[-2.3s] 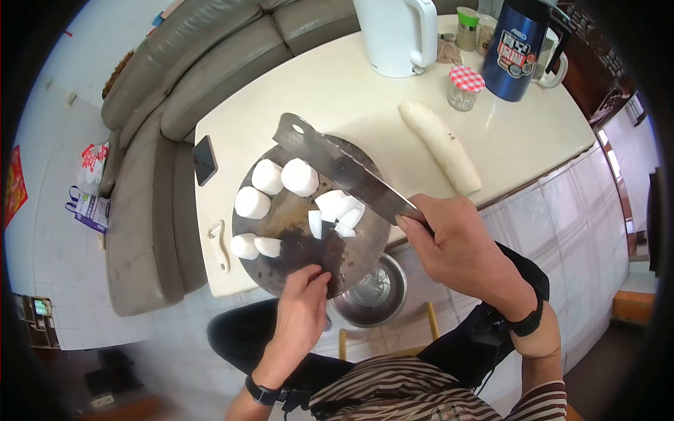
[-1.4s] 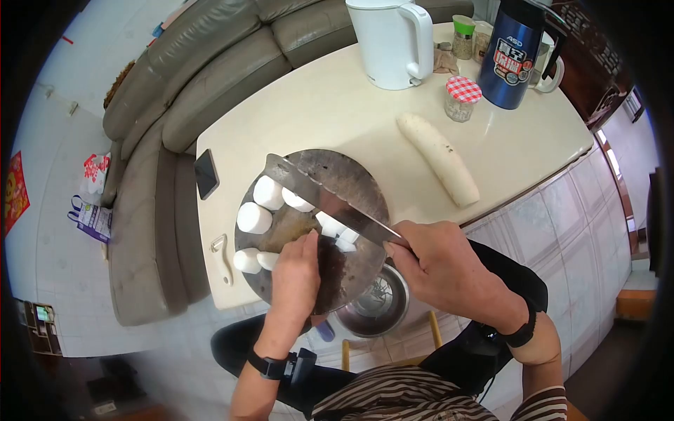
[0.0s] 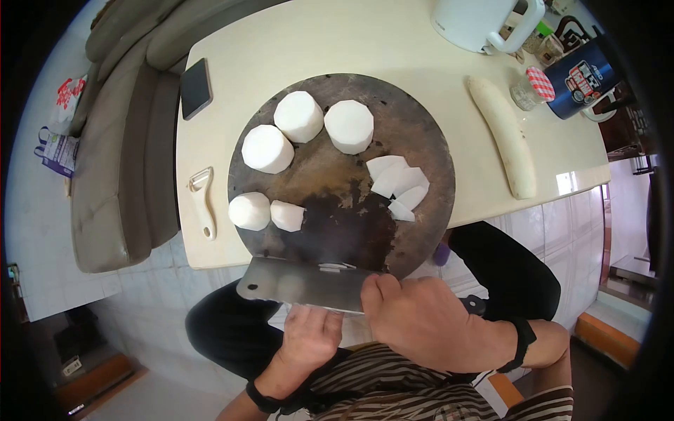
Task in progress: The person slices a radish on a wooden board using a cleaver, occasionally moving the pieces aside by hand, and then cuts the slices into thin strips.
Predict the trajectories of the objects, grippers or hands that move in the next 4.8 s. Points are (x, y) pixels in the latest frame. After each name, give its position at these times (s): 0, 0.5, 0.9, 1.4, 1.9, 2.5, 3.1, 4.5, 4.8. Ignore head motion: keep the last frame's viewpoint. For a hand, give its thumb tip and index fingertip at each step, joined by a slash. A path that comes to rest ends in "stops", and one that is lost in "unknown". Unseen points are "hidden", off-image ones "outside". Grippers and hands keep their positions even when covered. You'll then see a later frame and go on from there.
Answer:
steel cleaver with black handle: (311, 285) (312, 286) (315, 288) (309, 288) (301, 277) (303, 275) (301, 274) (300, 289) (295, 288)
right hand: (394, 308)/(393, 295) (395, 313)/(393, 298) (401, 317)/(392, 293) (399, 317)/(397, 304) (390, 313)/(385, 299) (388, 310)/(385, 297) (384, 311)/(382, 295) (393, 319)/(388, 306) (378, 319)/(374, 307)

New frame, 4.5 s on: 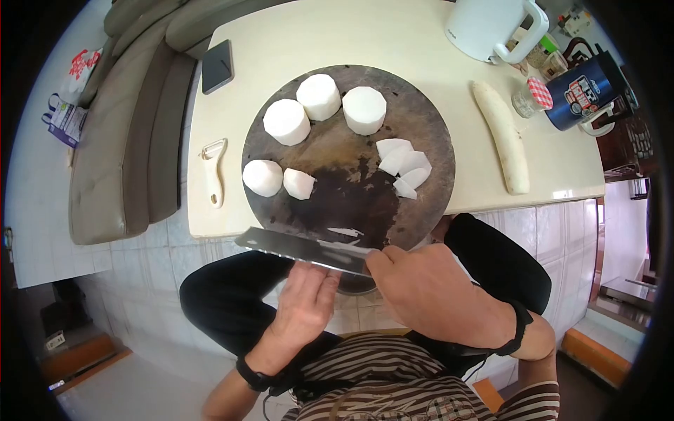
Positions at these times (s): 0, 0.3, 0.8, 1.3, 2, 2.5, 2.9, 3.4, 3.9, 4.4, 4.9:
steel cleaver with black handle: (305, 250) (300, 252) (310, 254) (311, 252) (312, 249) (308, 237) (318, 244) (315, 242) (328, 201) (361, 171) (411, 136)
thin white radish slice: (339, 244) (337, 243) (345, 241) (344, 241) (345, 240) (343, 239) (347, 238) (344, 237) (354, 236) (362, 237) (369, 238)
left hand: (331, 280)/(333, 269) (332, 282)/(332, 273) (326, 279)/(334, 266) (328, 285)/(336, 262) (322, 282)/(338, 258) (325, 285)/(336, 255) (327, 287)/(337, 256) (321, 281)/(341, 255) (326, 267)/(338, 240) (303, 217)/(339, 208) (345, 253)/(364, 227)
right hand: (393, 287)/(390, 273) (378, 289)/(375, 275) (389, 287)/(388, 272) (388, 289)/(391, 271) (388, 287)/(391, 272) (376, 270)/(380, 266) (393, 278)/(397, 270) (385, 269)/(391, 264) (397, 250)/(403, 244) (407, 235)/(422, 261) (450, 214)/(455, 243)

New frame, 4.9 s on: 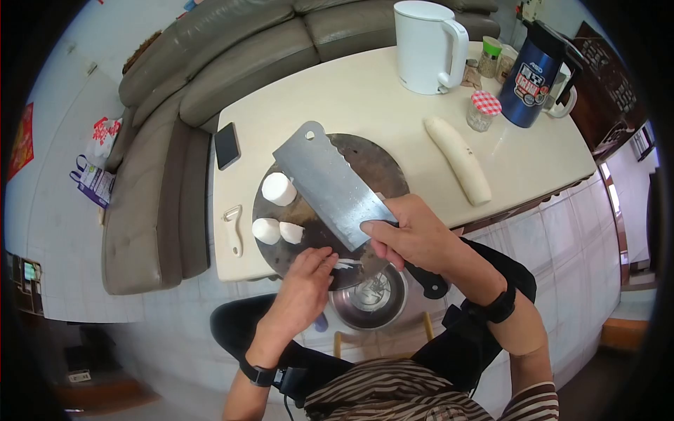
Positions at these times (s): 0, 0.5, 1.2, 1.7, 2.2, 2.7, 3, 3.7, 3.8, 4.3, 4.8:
steel cleaver with black handle: (332, 185) (337, 188) (346, 189) (352, 188) (359, 186) (361, 192) (364, 194) (373, 186) (393, 166) (429, 141) (411, 151)
thin white radish slice: (343, 263) (359, 293) hidden hidden hidden hidden hidden hidden hidden hidden hidden
left hand: (326, 276)/(336, 255) (339, 313)/(352, 298) (341, 304)/(349, 291) (342, 304)/(353, 284) (339, 306)/(358, 281) (338, 311)/(363, 287) (336, 314)/(358, 292) (351, 309)/(368, 288) (351, 292)/(363, 269) (362, 226)/(369, 197) (373, 225)/(371, 213)
right hand: (371, 229)/(385, 250) (379, 232)/(390, 251) (381, 233)/(393, 251) (390, 237)/(397, 247) (398, 235)/(402, 243) (399, 237)/(403, 242) (400, 237)/(406, 249) (408, 230)/(415, 240) (430, 220)/(430, 227) (454, 198)/(453, 213) (439, 206)/(444, 217)

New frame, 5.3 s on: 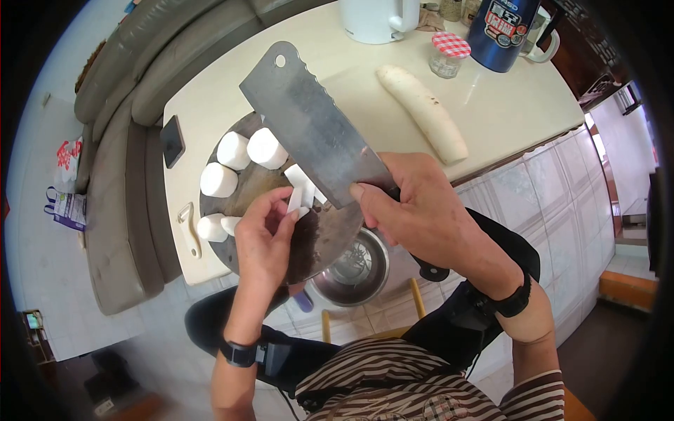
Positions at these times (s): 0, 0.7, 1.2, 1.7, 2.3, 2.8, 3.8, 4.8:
steel cleaver with black handle: (311, 126) (267, 159) (289, 265) (301, 287) (293, 285) (285, 282) (279, 282) (277, 280)
small white radish slice: (302, 212) (256, 229) (268, 267) (279, 262) stops
long white radish slice: (295, 200) (271, 223) stops
left hand: (293, 214)/(289, 191) (248, 235)/(250, 226) (267, 275)/(265, 261) (284, 298)/(276, 279) (283, 302)/(278, 279) (287, 301)/(284, 284) stops
right hand: (363, 190)/(375, 197) (322, 211)/(338, 212) (350, 297)/(345, 284) (374, 325)/(351, 287) (365, 321)/(350, 289) (355, 315)/(346, 293) (352, 313)/(340, 292) (349, 302)/(341, 285)

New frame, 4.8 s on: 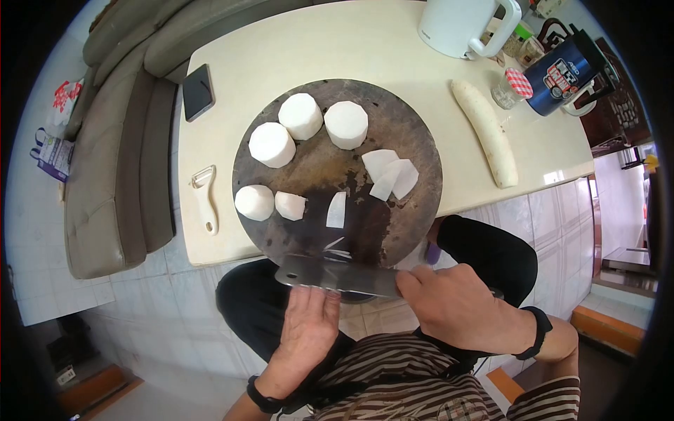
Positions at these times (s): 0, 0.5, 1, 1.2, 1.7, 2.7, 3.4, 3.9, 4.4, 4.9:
steel cleaver with black handle: (337, 277) (343, 273) (348, 272) (325, 274) (352, 220) (391, 190) (352, 281) (340, 278) (346, 279) (332, 270)
long white radish slice: (336, 210) (336, 210) (336, 210) (336, 210) (336, 210) (364, 230) (339, 264) (339, 263) (339, 264) (342, 256)
left hand: (336, 296)/(332, 281) (331, 295)/(329, 275) (331, 301)/(333, 277) (329, 304)/(333, 278) (333, 274)/(339, 251) (346, 246)/(356, 219) (345, 301)/(344, 285) (348, 305)/(351, 294) (346, 307)/(350, 293) (348, 302)/(348, 285)
right hand: (420, 305)/(415, 288) (429, 302)/(420, 285) (435, 287)/(427, 273) (406, 290)/(401, 279) (422, 255)/(429, 256) (453, 243)/(461, 245) (436, 303)/(424, 282) (419, 303)/(418, 289) (426, 302)/(426, 288) (409, 297)/(408, 281)

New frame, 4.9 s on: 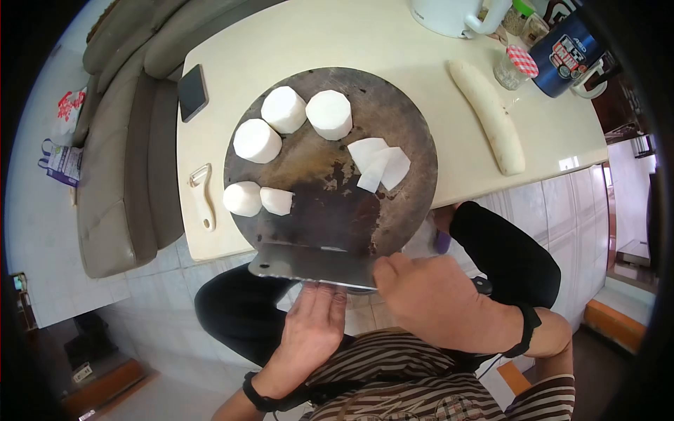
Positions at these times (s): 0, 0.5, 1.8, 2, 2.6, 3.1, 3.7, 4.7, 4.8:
steel cleaver with black handle: (316, 266) (308, 278) (309, 277) (302, 274) (299, 279) (310, 279) (315, 249) (325, 269) (320, 268)
long white radish slice: (333, 249) (329, 258) (338, 258) (335, 256) (338, 257) (340, 258) (347, 240) stops
right hand: (397, 295)/(396, 278) (390, 304)/(383, 285) (391, 302)/(390, 290) (384, 300)/(382, 287) (381, 305)/(377, 290) (394, 303)/(389, 289) (393, 280)/(392, 265) (410, 292)/(410, 281) (403, 293)/(402, 283)

